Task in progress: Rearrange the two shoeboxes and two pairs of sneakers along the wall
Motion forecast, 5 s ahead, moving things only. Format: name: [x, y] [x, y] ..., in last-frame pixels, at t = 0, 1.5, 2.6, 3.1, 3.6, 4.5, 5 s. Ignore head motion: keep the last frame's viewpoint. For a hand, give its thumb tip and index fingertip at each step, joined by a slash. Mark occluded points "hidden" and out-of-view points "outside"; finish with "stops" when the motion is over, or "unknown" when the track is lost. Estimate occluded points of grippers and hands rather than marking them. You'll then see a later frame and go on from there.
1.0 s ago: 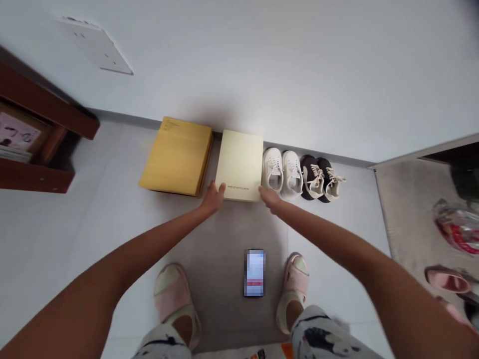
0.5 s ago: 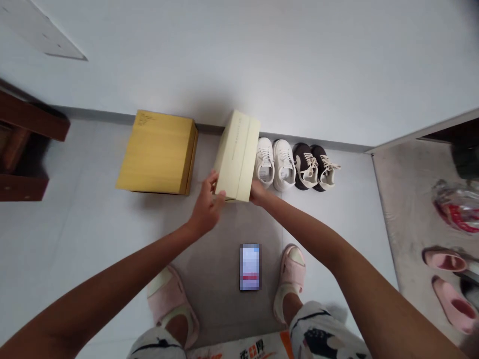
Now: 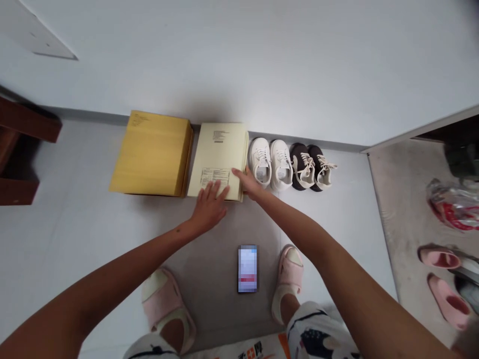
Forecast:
white sneaker: [281, 166] [288, 173] stops
black sneaker with white laces: [302, 166] [302, 166] [314, 169] [309, 170] stops
left hand: [224, 208]/[229, 188] [268, 194]/[260, 179] [324, 203]/[326, 189] [189, 260]/[196, 249] [181, 222]/[189, 220] unknown
right hand: [233, 168]/[237, 165] [296, 186]/[296, 190] [336, 185]/[337, 183] [296, 203]/[292, 195] [193, 219]/[186, 218] [174, 185]/[183, 179] [169, 178]/[182, 174]

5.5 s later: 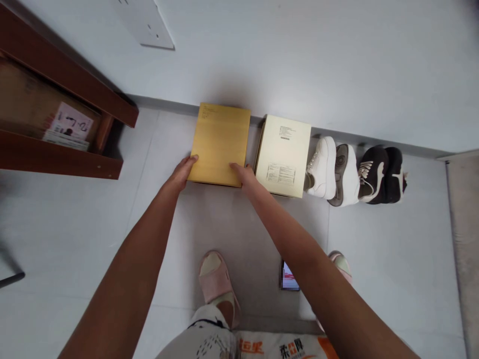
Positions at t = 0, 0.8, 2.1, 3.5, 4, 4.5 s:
cream shoebox: [284, 156] [284, 156] [284, 156] [284, 156] [280, 155] [272, 153]
right hand: [229, 164]/[239, 162] [224, 168]/[229, 169] [236, 166]/[244, 151] [295, 163]/[300, 155] [296, 174]/[290, 176] [299, 176]/[296, 172]

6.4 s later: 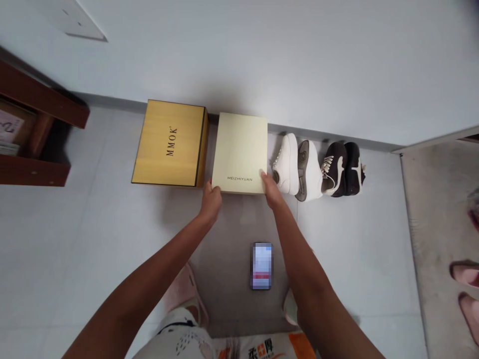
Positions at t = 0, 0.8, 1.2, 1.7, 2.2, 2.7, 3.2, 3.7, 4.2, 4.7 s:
white sneaker: [286, 164] [286, 164] [291, 163] [284, 164] [282, 160] [279, 155] [276, 153] [276, 153] [275, 158] [275, 158]
white sneaker: [308, 171] [308, 171] [313, 171] [306, 172] [312, 166] [304, 158] [300, 158] [298, 160] stops
left hand: [219, 191]/[218, 179] [230, 188]/[227, 170] [288, 191]/[288, 178] [287, 190]/[282, 186] unknown
right hand: [261, 171]/[256, 168] [292, 182]/[293, 174] [325, 190]/[322, 183] [305, 200]/[308, 192] [302, 190]/[306, 183] [299, 187]/[298, 182] [294, 185]/[292, 180] [295, 189]/[294, 182] [353, 195]/[360, 189] [345, 195]/[348, 191]

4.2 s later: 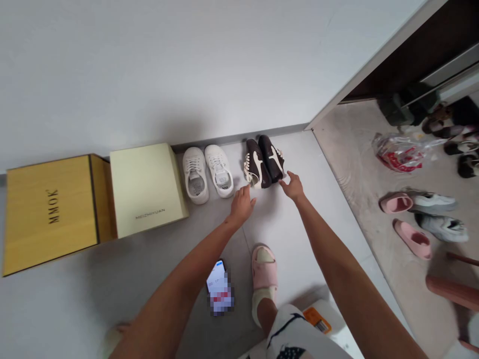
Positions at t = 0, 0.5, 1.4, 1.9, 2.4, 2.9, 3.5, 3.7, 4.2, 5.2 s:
yellow shoebox: [55, 209] [55, 209] [55, 209] [55, 209] [55, 209] [55, 209] [67, 209] [65, 206] [10, 208] [62, 207]
black sneaker with white laces: [255, 164] [255, 163] [244, 158] [244, 158] [246, 160] stops
left hand: [253, 200]/[250, 187] [261, 190]/[256, 187] [256, 181]/[256, 178] [254, 179]/[255, 177] [255, 191]/[254, 182] [177, 262]/[182, 262] [41, 248]/[64, 257] [46, 248]/[62, 256] [62, 258]/[55, 259] [128, 218]/[143, 215]
right hand: [280, 181]/[286, 173] [278, 183]/[280, 177] [269, 179]/[268, 175] [269, 178]/[266, 174] [266, 177]/[265, 171] [260, 203]/[257, 198] [135, 282]/[137, 282] [172, 282]/[173, 278] [198, 282]/[198, 277] [175, 203]/[181, 205]

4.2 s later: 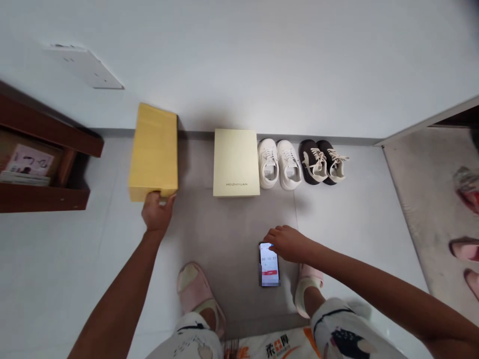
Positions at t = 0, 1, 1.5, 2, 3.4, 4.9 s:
yellow shoebox: [154, 153] [178, 161] stops
black sneaker with white laces: [332, 163] [332, 163] [332, 163] [332, 163] [332, 163] [343, 161]
left hand: [175, 198]/[168, 197] [218, 182]/[220, 184] [232, 204]/[219, 181] [241, 206]/[243, 188] [272, 181]/[264, 173] unknown
right hand: [269, 249]/[266, 246] [253, 180]/[251, 184] [254, 174]/[241, 183] [243, 173]/[248, 171] [298, 181]/[298, 184] [352, 172]/[348, 176]

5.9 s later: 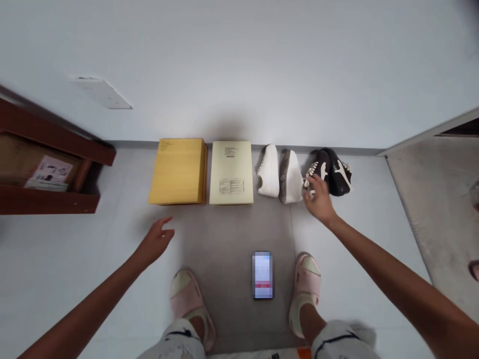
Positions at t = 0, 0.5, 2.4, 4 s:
yellow shoebox: [178, 171] [178, 171] [174, 171] [183, 162]
left hand: [173, 228]/[172, 219] [153, 199]/[148, 192] [149, 184]/[163, 185] [168, 189]/[174, 192]
right hand: [305, 193]/[306, 180] [187, 222]/[202, 205] [180, 189]/[190, 188] [183, 188]/[196, 173]

